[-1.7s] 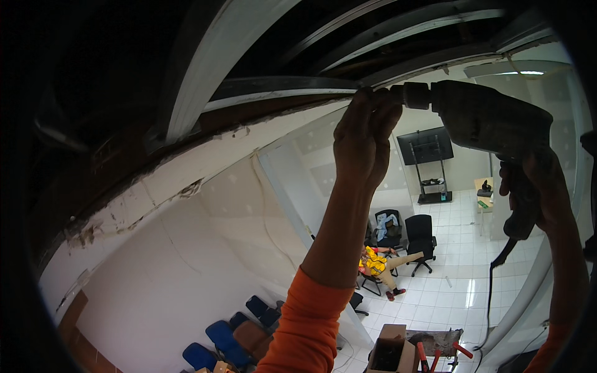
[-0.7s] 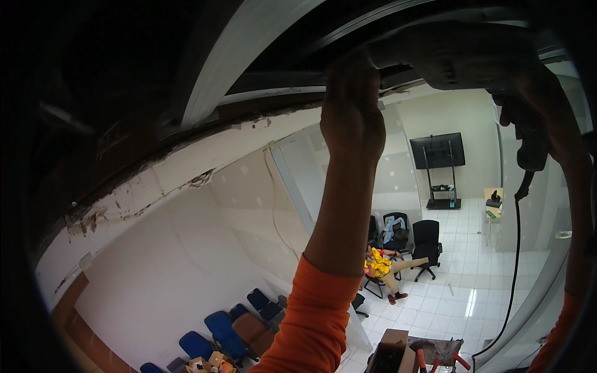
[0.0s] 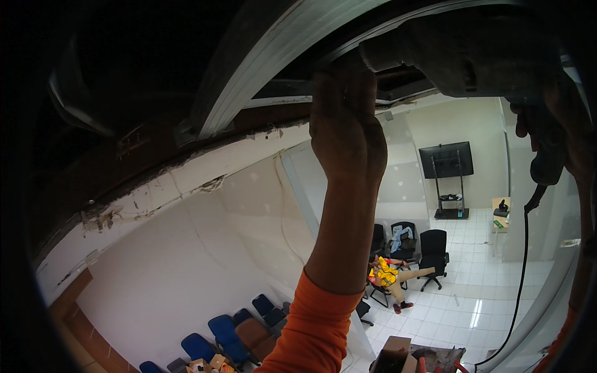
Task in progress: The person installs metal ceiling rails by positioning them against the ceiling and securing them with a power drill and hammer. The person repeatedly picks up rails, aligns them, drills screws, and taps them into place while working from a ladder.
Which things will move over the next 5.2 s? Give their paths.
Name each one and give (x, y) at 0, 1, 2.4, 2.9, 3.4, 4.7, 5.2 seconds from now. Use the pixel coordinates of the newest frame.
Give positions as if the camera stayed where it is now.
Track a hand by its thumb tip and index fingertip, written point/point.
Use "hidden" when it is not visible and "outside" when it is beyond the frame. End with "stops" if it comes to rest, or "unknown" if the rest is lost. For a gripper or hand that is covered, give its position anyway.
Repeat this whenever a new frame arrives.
grey corded power drill: (490, 63) (475, 46) (461, 37) (461, 37) (463, 44) (465, 56) (454, 56)
left hand: (325, 76)/(340, 57) (307, 82)/(321, 65) (300, 81)/(320, 56) (397, 105)/(394, 87) (347, 104)/(342, 102) (342, 107)/(338, 93) (338, 106)/(336, 97)
right hand: (542, 81)/(511, 66) (538, 55)/(500, 48) (538, 35)/(492, 38) (528, 25)/(483, 25) (505, 36)/(478, 32) (546, 53)/(500, 52) (541, 51)/(491, 55)

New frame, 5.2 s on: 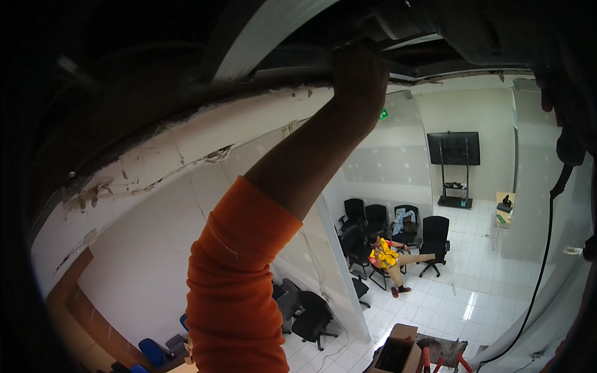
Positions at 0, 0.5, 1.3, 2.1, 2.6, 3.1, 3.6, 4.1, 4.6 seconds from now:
grey corded power drill: (504, 39) (493, 29) (500, 29) (497, 32) (492, 29) (491, 30) (491, 31) (497, 31) (505, 41)
left hand: (361, 77)/(360, 67) (370, 86)/(367, 74) (371, 85)/(366, 69) (373, 83)/(369, 73) (375, 81)/(371, 74) (377, 76)/(374, 70) (377, 88)/(377, 72) (384, 78)/(376, 69) (382, 83)/(376, 74)

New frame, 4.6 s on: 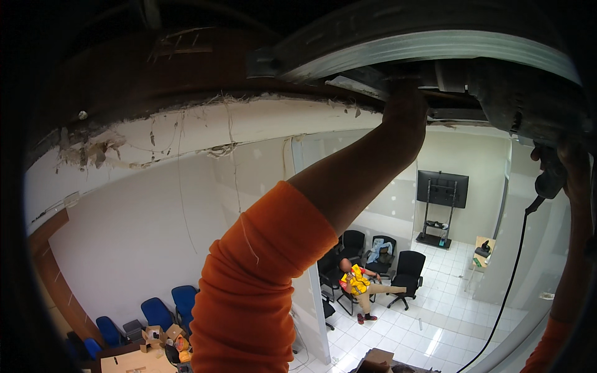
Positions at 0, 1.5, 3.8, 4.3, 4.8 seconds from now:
grey corded power drill: (527, 104) (483, 170) hidden hidden (524, 99)
left hand: (407, 118)/(403, 108) (502, 100)/(477, 67) (484, 72)/(468, 56) (476, 70)/(459, 52) (483, 70)/(468, 52)
right hand: (545, 137)/(542, 119) (498, 192)/(516, 147) unknown

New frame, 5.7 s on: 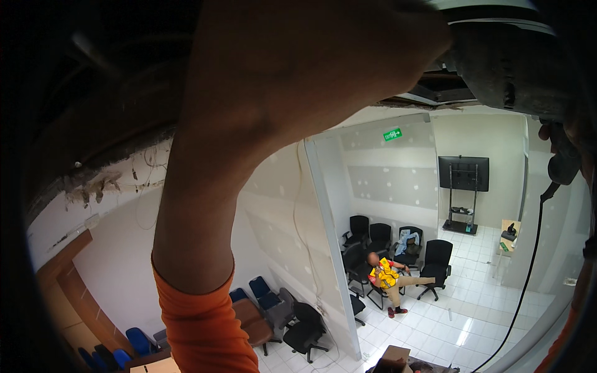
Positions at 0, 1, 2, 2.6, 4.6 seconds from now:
grey corded power drill: (521, 79) (524, 67) (519, 83) (523, 84) hidden
left hand: (432, 45)/(417, 24) (477, 49)/(419, 25) (508, 28)/(419, 17) (440, 33)/(395, 12) (480, 31)/(427, 18)
right hand: (567, 119)/(546, 53) (558, 86)/(545, 39) (566, 107)/(549, 66) (562, 101)/(546, 68) unknown

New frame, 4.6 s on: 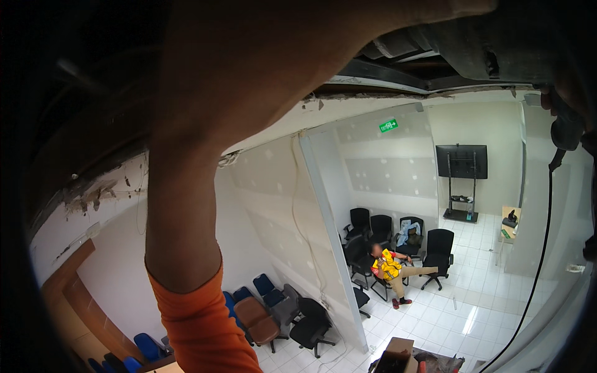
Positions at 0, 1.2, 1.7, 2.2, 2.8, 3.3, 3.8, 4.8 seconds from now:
grey corded power drill: hidden (527, 90) (561, 188) (561, 203) (463, 291) (435, 266) (435, 272) (394, 314)
red-handled claw hammer: (421, 368) (421, 368) (421, 368) (421, 368) (421, 368) (453, 365) (463, 354) (487, 96)
left hand: (444, 6)/(391, 2) (418, 26)/outside (371, 145)/(361, 79) (396, 119)/(414, 63) (437, 248)/(464, 249) (397, 229)/(425, 227) (403, 240)/(434, 238) (366, 288)/(390, 290)

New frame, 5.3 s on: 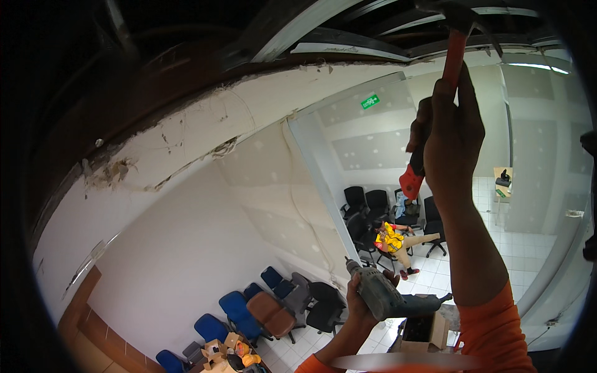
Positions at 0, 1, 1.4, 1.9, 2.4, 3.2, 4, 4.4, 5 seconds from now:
grey corded power drill: (386, 297) (380, 304) (379, 304) (378, 307) (377, 308) (374, 315) (371, 320) (377, 309) (405, 309)
red-handled claw hammer: (445, 84) (407, 94) (398, 95) (410, 98) (413, 98) (478, 65) (485, 226) (487, 345) (461, 348)
left hand: (356, 273)/(379, 269) (352, 281)/(374, 274) (351, 283)/(373, 276) (349, 286)/(371, 277) (349, 286)/(370, 278) (345, 293)/(366, 283) (338, 295)/(366, 287) (345, 284)/(372, 280) (379, 278)/(408, 272)
right hand: (443, 84)/(448, 60) (415, 89)/(401, 76) (442, 78)/(430, 61) (393, 105)/(393, 89) (416, 90)/(410, 82) (468, 57)/(458, 47) (493, 241)/(489, 219) (489, 353)/(492, 340) (459, 353)/(466, 336)

